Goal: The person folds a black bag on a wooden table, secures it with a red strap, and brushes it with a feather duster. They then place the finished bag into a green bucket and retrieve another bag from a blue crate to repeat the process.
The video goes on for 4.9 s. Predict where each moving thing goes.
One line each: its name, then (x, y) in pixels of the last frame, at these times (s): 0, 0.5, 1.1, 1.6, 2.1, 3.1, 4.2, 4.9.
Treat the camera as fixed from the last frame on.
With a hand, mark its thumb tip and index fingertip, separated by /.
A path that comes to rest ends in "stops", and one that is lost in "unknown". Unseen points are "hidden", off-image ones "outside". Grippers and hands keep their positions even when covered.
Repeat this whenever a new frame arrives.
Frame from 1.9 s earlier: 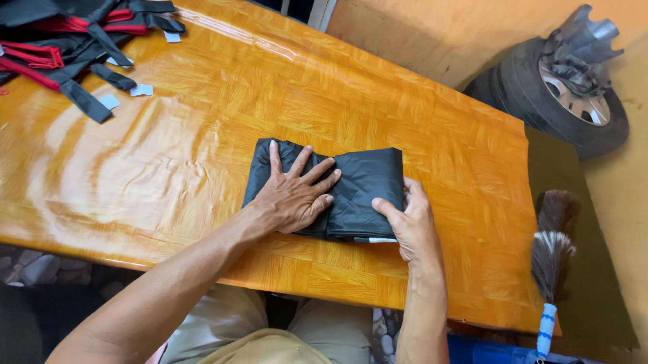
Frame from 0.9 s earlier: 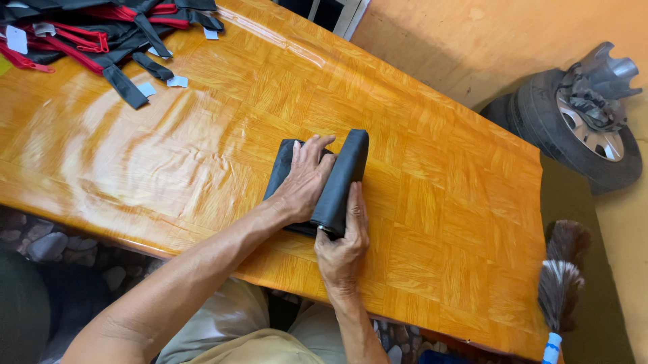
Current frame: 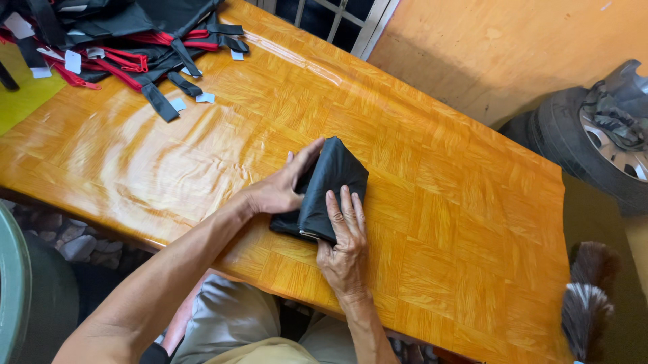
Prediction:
folded black bag: (326, 192) (318, 191) (316, 197) (364, 233) (366, 237) (385, 236) (357, 212) (362, 204)
left hand: (311, 210)/(324, 146) (298, 176)/(306, 141) (322, 169)/(308, 152) (353, 249)/(337, 181) (355, 260)/(339, 208) (354, 251)/(349, 225) (344, 187)/(352, 164) (343, 180)/(343, 162)
right hand: (323, 241)/(327, 198) (311, 241)/(306, 200) (323, 255)/(303, 210) (363, 248)/(393, 228) (373, 257)/(402, 225) (327, 243)/(350, 244) (344, 209)/(355, 184) (377, 286)/(347, 285)

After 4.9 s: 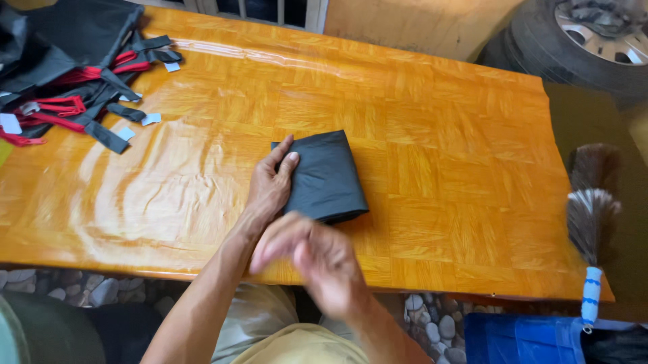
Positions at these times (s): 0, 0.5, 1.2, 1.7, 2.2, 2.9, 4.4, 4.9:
folded black bag: (323, 177) (313, 166) (301, 158) (301, 162) (306, 161) (296, 147) (329, 175) (328, 170)
left hand: (295, 160)/(292, 141) (279, 152)/(275, 139) (273, 150)/(271, 138) (275, 151)/(274, 141) (274, 154)/(271, 140) (260, 156)/(241, 131) (310, 151)/(282, 124) (342, 173)/(323, 143)

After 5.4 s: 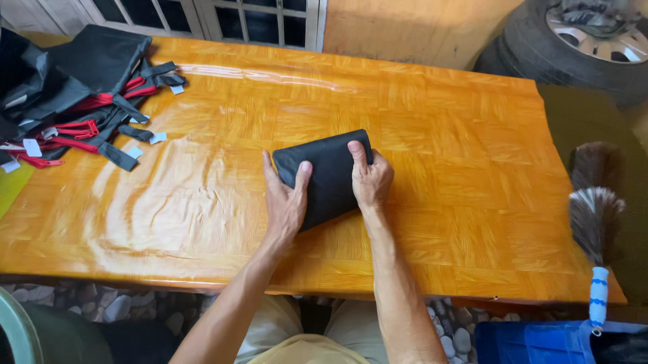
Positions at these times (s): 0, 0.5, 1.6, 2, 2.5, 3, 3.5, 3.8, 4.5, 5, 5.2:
folded black bag: (324, 177) (338, 183) (343, 192) (338, 191) (318, 204) (314, 201) (305, 197) (305, 197) (324, 211) (322, 221) (317, 221)
left hand: (312, 174)/(265, 157) (358, 223)/(299, 179) (338, 212)/(314, 181) (333, 211)/(304, 189) (324, 206)/(302, 190) (287, 165)/(291, 146) (280, 162)/(288, 158) (276, 162)/(285, 158) (312, 163)/(307, 167) (312, 160)/(306, 177) (306, 167)/(304, 183)
right hand: (355, 146)/(360, 171) (382, 150)/(355, 164) (386, 170)/(369, 170) (382, 194)/(379, 158) (310, 186)/(331, 187) (334, 148)/(339, 167) (312, 166)/(325, 151) (304, 170)/(322, 153) (319, 219)/(309, 184) (310, 168)/(331, 189) (307, 173)/(323, 194)

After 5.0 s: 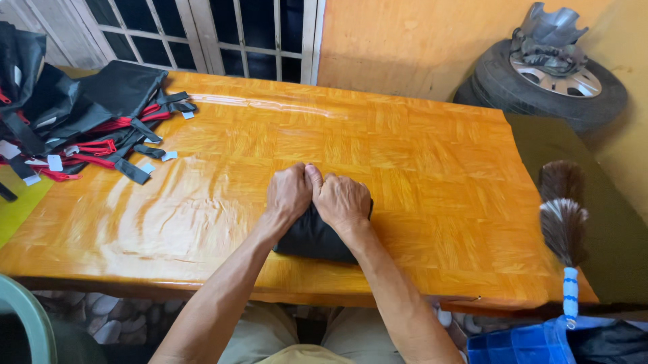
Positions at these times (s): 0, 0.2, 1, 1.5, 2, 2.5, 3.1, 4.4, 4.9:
folded black bag: (320, 224) (315, 226) (314, 196) (337, 174) (329, 180) (321, 203) (305, 197) (312, 201) (313, 204)
left hand: (311, 171)/(305, 187) (306, 179)/(303, 194) (289, 141)/(292, 169) (330, 144)/(312, 151) (357, 153)/(353, 132) (349, 153)/(338, 156) (331, 174)/(306, 158) (314, 162)/(317, 156) (319, 160)/(314, 168)
right hand: (310, 175)/(328, 197) (307, 180)/(321, 201) (331, 160)/(341, 179) (372, 157)/(366, 176) (364, 161)/(362, 170) (355, 146)/(345, 163) (318, 153)/(329, 171) (289, 184)/(317, 164) (289, 192)/(323, 168)

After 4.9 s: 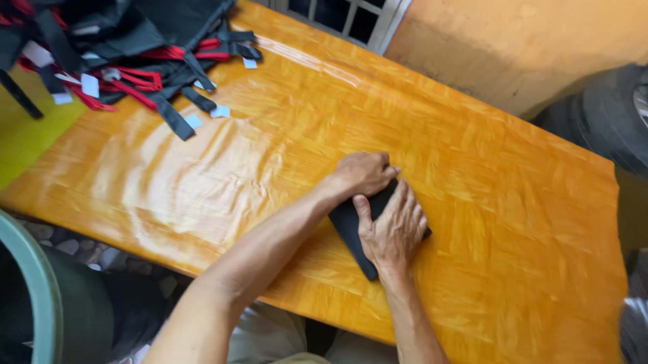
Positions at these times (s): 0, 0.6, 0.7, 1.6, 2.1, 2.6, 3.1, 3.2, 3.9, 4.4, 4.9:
folded black bag: (377, 222) (374, 223) (375, 224) (373, 217) (381, 230) (390, 244) (381, 241) (379, 239) (395, 234) (410, 234) (418, 234)
black pouch with red zipper: (187, 20) (187, 20) (187, 20) (177, 14) (236, 71) (289, 112) (289, 112) (289, 112) (284, 123) (297, 175) (314, 170)
left hand: (399, 173)/(385, 174) (388, 162)/(378, 172) (388, 164)/(379, 175) (388, 169)/(386, 174) (410, 177)/(403, 183) (413, 190)/(407, 197) (406, 180)/(399, 194) (400, 175)/(395, 175) (317, 167)/(341, 155) (363, 162)/(366, 156) (398, 165)/(394, 164)
right hand: (357, 205)/(403, 185) (344, 209)/(397, 182) (347, 210)/(393, 190) (204, 113)/(195, 96) (262, 151)/(270, 154) (344, 159)/(354, 138) (371, 221)/(372, 208) (373, 220)/(376, 209) (391, 219)/(398, 212) (409, 221)/(418, 210) (406, 215)/(421, 199)

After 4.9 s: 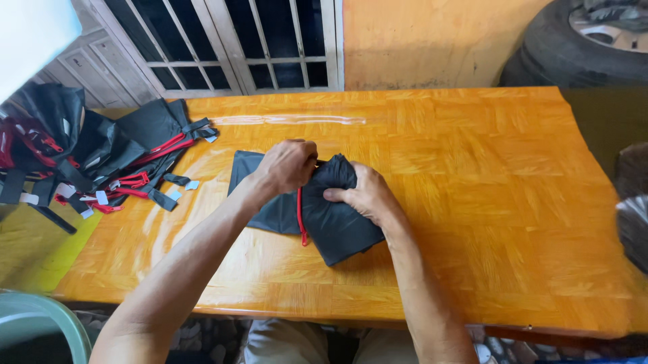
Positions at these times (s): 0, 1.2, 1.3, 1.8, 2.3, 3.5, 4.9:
folded black bag: (341, 212) (292, 230) (292, 231) (296, 233) (298, 234) (298, 234) (304, 239)
black pouch with red zipper: (267, 197) (222, 203) (220, 205) (227, 203) (227, 201) (233, 191) (278, 165)
left hand: (314, 166)/(314, 167) (257, 196)/(256, 191) (256, 198)/(258, 192) (266, 205)/(261, 189) (253, 206)/(253, 195) (261, 219)/(257, 201) (295, 226)/(278, 216)
right hand: (320, 200)/(335, 184) (276, 229)/(273, 201) (274, 229)/(271, 201) (278, 229)/(273, 198) (285, 232)/(277, 204) (286, 224)/(283, 198) (297, 231)/(315, 200)

